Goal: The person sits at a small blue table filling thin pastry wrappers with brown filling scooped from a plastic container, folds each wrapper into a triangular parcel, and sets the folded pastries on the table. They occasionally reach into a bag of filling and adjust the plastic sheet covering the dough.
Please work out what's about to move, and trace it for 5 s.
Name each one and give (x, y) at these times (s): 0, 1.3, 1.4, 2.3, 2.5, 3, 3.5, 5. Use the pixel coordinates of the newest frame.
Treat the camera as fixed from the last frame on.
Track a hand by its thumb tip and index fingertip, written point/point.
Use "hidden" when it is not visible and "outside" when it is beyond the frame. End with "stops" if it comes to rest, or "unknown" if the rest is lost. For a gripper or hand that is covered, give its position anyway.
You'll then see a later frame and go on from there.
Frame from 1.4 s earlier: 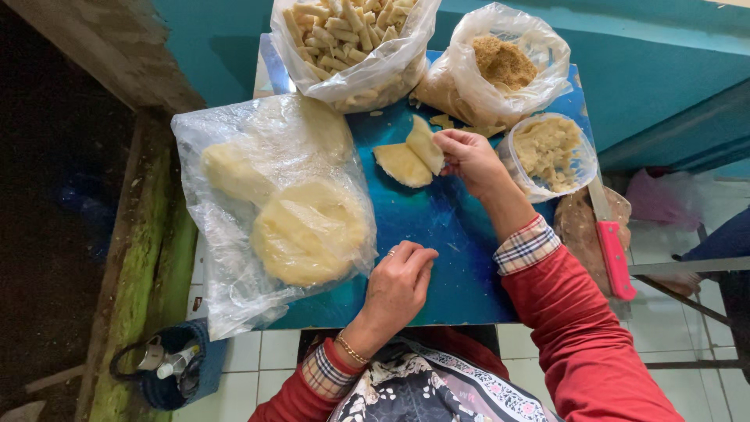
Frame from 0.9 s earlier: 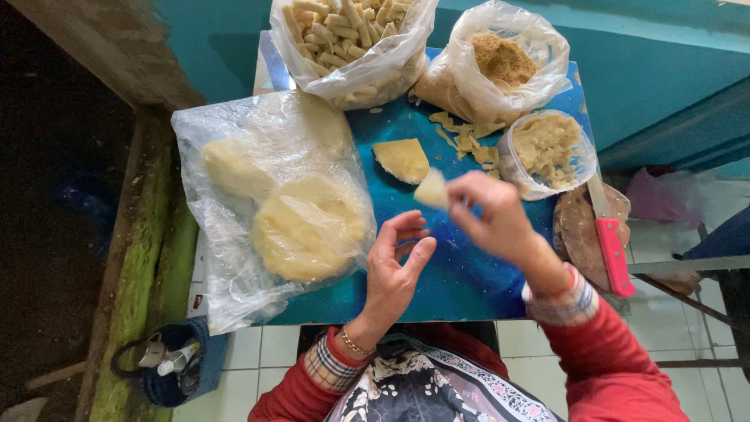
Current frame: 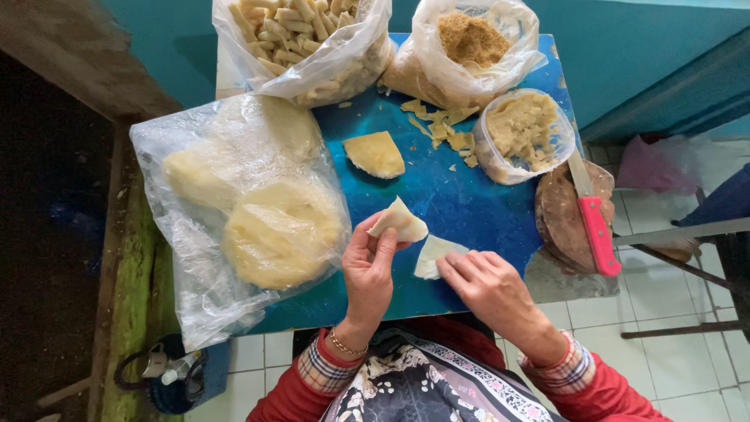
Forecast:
thin wedge-shaped pastry wrapper: (437, 257) (438, 264) (439, 265) (437, 231) stops
thin wedge-shaped pastry wrapper: (398, 222) (424, 202) stops
pile of pastry scraps: (443, 128) (443, 128) (443, 128) (443, 128) (443, 128) (425, 122) (446, 132) (438, 126)
left hand: (390, 231)/(391, 212) (425, 266)/(419, 262) (425, 262)/(419, 255) (410, 240)/(413, 226) (409, 246)/(413, 238) stops
right hand: (458, 279)/(443, 258) (443, 249)/(448, 239) (444, 250)/(448, 242) (454, 216)/(453, 200) (467, 182)/(466, 171) (424, 121)/(420, 120) (470, 105)/(465, 110) (457, 110)/(456, 111)

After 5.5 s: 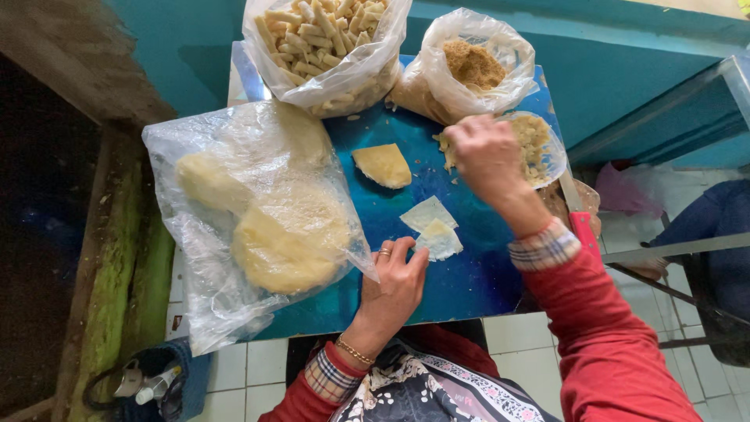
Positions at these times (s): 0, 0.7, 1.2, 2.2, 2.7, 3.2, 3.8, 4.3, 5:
small cream plastic spoon: hidden hidden hidden hidden hidden hidden hidden (492, 90) (483, 77)
left hand: (423, 260)/(421, 255) (419, 258)/(419, 245) (418, 257)/(419, 246) (420, 262)/(423, 236) (419, 262)/(422, 239) (420, 260)/(422, 237) (419, 260)/(422, 239) (420, 260)/(420, 241) (418, 272)/(417, 258)
right hand: (460, 144)/(453, 136) (510, 195)/(515, 187) (510, 192)/(515, 187) (466, 226)/(441, 204) (485, 210)/(467, 186) (465, 208)/(437, 187) (490, 187)/(496, 158) (494, 88)/(497, 83) (500, 62)/(495, 70)

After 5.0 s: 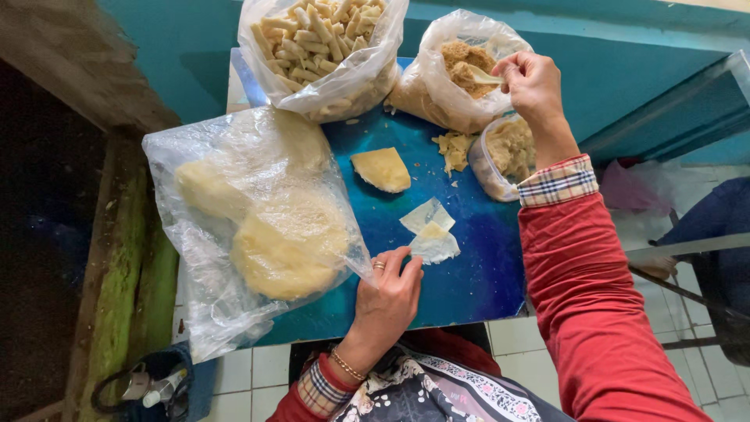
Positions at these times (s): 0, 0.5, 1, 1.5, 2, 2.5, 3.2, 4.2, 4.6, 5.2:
thin wedge-shaped pastry wrapper: (435, 244) (435, 244) (435, 244) (435, 244) (435, 244) (435, 244) (435, 244) (430, 248) (433, 256) (432, 264)
small cream plastic spoon: (483, 77) (481, 82) (497, 80) (459, 227) (444, 242) (482, 185) (488, 82) stops
left hand: (418, 274)/(417, 261) (416, 272)/(416, 259) (414, 270)/(415, 256) (415, 266)/(418, 241) (415, 264)/(431, 244) (409, 260)/(403, 258) (418, 254)/(404, 252) (423, 253)/(419, 243) (423, 264)/(424, 257) (425, 271)/(423, 271)
right hand: (500, 62)/(495, 70) (497, 75)/(494, 79) (518, 73)/(513, 77) (480, 222)/(471, 220) (473, 254)/(459, 241) (512, 188)/(501, 187) (467, 221)/(470, 218) (431, 261)/(432, 246) (435, 262)/(434, 257) (439, 276)/(434, 268)

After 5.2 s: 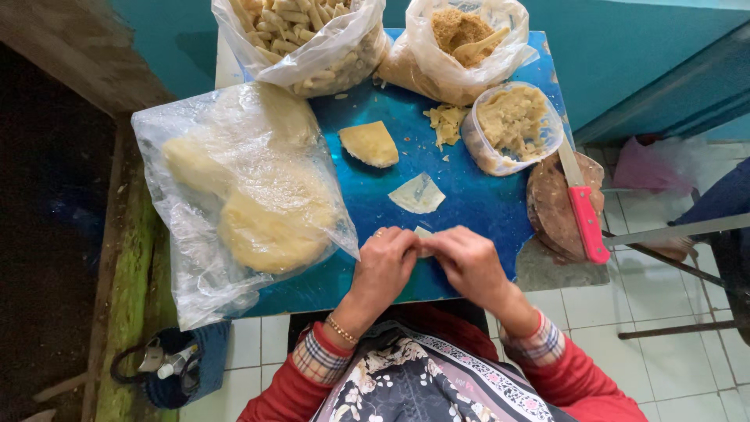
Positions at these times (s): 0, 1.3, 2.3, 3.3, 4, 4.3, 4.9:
small cream plastic spoon: (479, 49) (479, 49) (479, 49) (482, 57) (481, 115) (444, 187) (440, 187)
left hand: (418, 247)/(416, 247) (416, 251)/(413, 250) (402, 239)/(408, 223) (430, 249)/(418, 211) (420, 243)/(413, 214) (421, 233)/(423, 197) (412, 220)/(422, 191)
right hand: (433, 253)/(428, 244) (429, 247)/(429, 240) (425, 244)/(421, 225) (486, 48)/(490, 49) (515, 111)/(504, 117) (467, 183)/(463, 180) (458, 187)/(456, 182)

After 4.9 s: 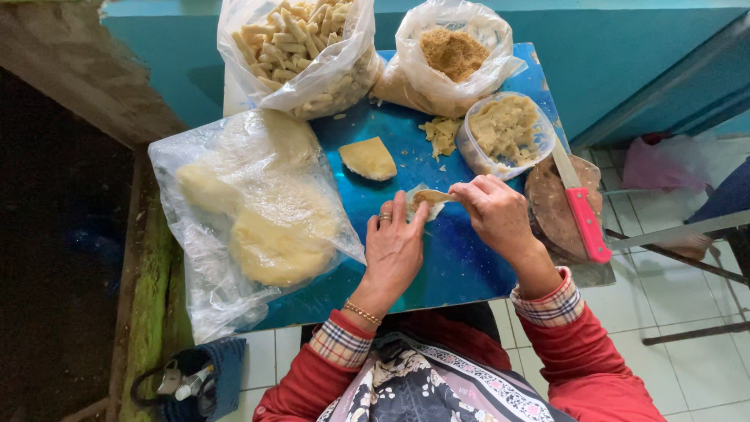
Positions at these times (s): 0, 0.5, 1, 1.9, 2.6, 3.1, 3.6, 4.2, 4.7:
thin wedge-shaped pastry wrapper: (424, 203) (424, 203) (424, 203) (423, 201) (421, 193) (427, 222) (425, 226) stops
small cream plastic spoon: (438, 196) (481, 80) (464, 58) stops
left hand: (414, 230)/(423, 201) (398, 223)/(396, 203) (402, 205)/(398, 200) (414, 200)/(409, 187) (417, 203)/(415, 202) (423, 231)/(422, 231) (419, 227)/(415, 222) (416, 221)/(413, 218) (423, 233)/(419, 234)
right hand: (458, 195)/(455, 191) (522, 76)/(510, 82) (439, 176)/(453, 174) (432, 205)/(439, 196) (426, 206)/(426, 201) (431, 235)/(436, 230) (426, 246)/(429, 238) (430, 238)/(434, 233) (431, 237)/(434, 231)

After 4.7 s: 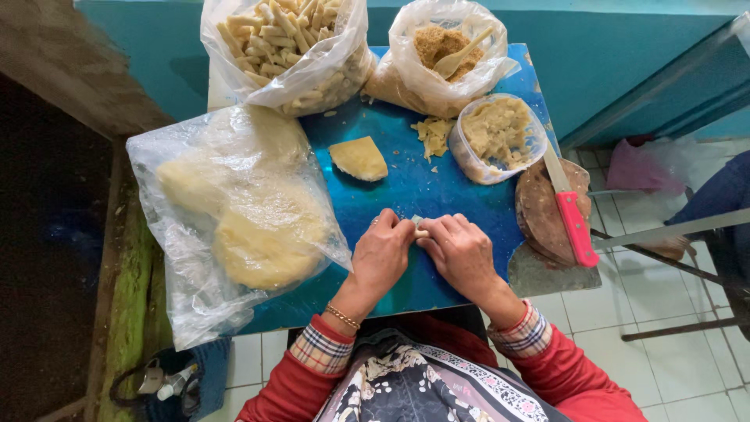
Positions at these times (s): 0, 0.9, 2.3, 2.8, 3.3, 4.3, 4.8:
thin wedge-shaped pastry wrapper: (420, 231) (418, 211) hidden hidden hidden hidden hidden
thin wedge-shaped pastry wrapper: hidden hidden (371, 148) (416, 154) (417, 239) (407, 237) (407, 237)
left hand: (413, 233)/(409, 234) (397, 249)/(406, 227) (404, 250)/(411, 237) (400, 243)/(407, 235) (400, 267)/(405, 248) stops
right hand: (421, 237)/(424, 231) (426, 217)/(422, 199) (389, 138)/(387, 136) (420, 146)/(419, 146) (427, 271)/(424, 243) (430, 243)/(405, 224) (438, 227)/(415, 206)

